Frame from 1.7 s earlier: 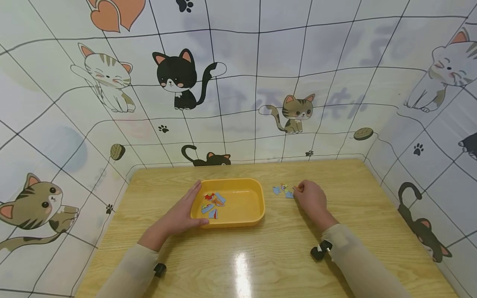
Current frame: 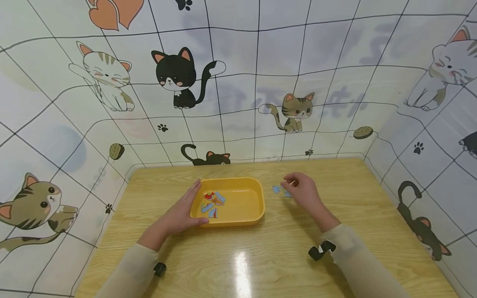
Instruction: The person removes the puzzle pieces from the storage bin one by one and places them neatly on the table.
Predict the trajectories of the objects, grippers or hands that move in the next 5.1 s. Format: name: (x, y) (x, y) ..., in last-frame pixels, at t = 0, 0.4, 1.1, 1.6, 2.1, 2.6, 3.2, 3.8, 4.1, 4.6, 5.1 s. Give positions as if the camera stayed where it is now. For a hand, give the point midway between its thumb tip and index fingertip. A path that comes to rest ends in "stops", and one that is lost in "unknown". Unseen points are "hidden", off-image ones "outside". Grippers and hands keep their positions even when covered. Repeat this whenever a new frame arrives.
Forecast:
right hand: (286, 182) (271, 181) (251, 186) (238, 194) (226, 199) (221, 203) (221, 205) (219, 203) (219, 203) (222, 204) (223, 205)

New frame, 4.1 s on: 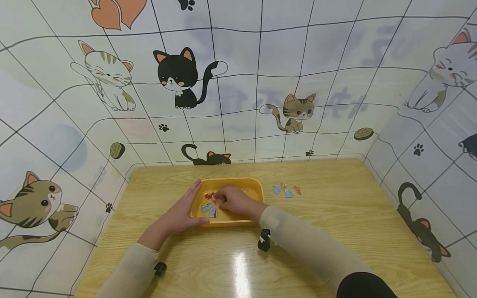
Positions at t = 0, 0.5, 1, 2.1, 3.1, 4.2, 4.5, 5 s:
orange and white puzzle piece: (217, 200) (219, 201) (220, 202) (222, 195) (236, 187) (264, 179) (274, 178) (290, 178)
right hand: (220, 203) (222, 204) (224, 205) (225, 197) (237, 188) (268, 180) (278, 180) (294, 180)

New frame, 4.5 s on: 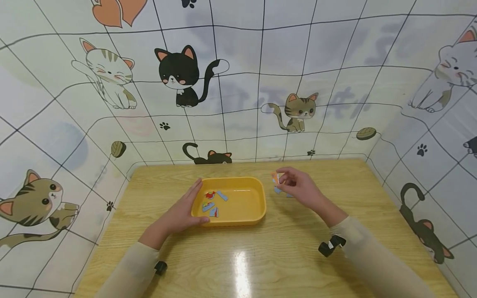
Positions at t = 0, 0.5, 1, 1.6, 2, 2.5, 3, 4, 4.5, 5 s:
orange and white puzzle piece: (276, 178) (292, 178) (302, 178) (311, 179) (312, 185) (310, 187) (308, 189) stops
right hand: (279, 180) (296, 180) (306, 181) (315, 181) (316, 186) (314, 188) stops

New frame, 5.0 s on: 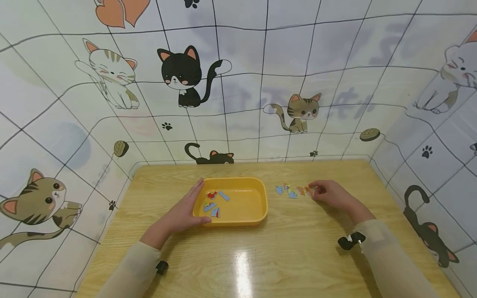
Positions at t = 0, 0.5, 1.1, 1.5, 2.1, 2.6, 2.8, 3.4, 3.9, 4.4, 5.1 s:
blue puzzle piece with red edge: (216, 213) (216, 213) (216, 213) (216, 213) (216, 213) (216, 213) (216, 213) (215, 213) (215, 213) (218, 210) (224, 202)
right hand: (313, 192) (310, 187) (283, 184) (263, 187) (239, 196) (224, 203) (222, 207) (219, 212) (220, 213) (223, 211) (227, 204)

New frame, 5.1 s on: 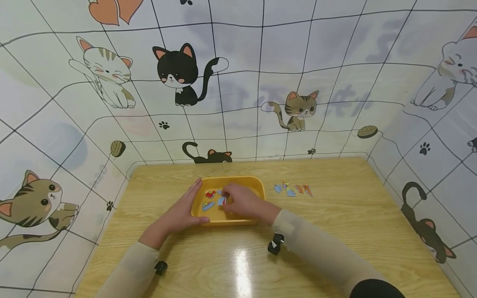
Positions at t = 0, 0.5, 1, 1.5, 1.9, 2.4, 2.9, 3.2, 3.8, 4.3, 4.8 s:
blue puzzle piece with red edge: (222, 201) (225, 194) (234, 190) (243, 186) (255, 183) (271, 183) (289, 180) (300, 179) (314, 181) (317, 182) (318, 184)
right hand: (225, 203) (231, 196) (239, 191) (248, 188) (260, 184) (277, 185) (295, 182) (306, 181) (319, 182) (322, 183) (323, 184)

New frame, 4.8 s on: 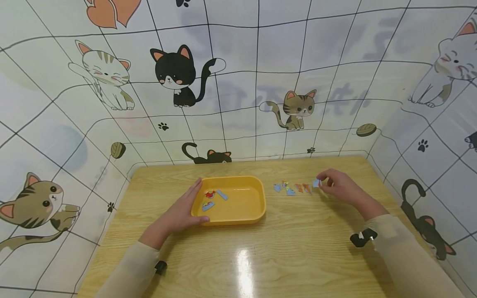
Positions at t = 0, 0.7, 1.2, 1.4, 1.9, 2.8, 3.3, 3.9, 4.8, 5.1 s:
right hand: (322, 183) (320, 187) (320, 188) (320, 188) (319, 188) (297, 178) (265, 183) (238, 190) (224, 196) (223, 197)

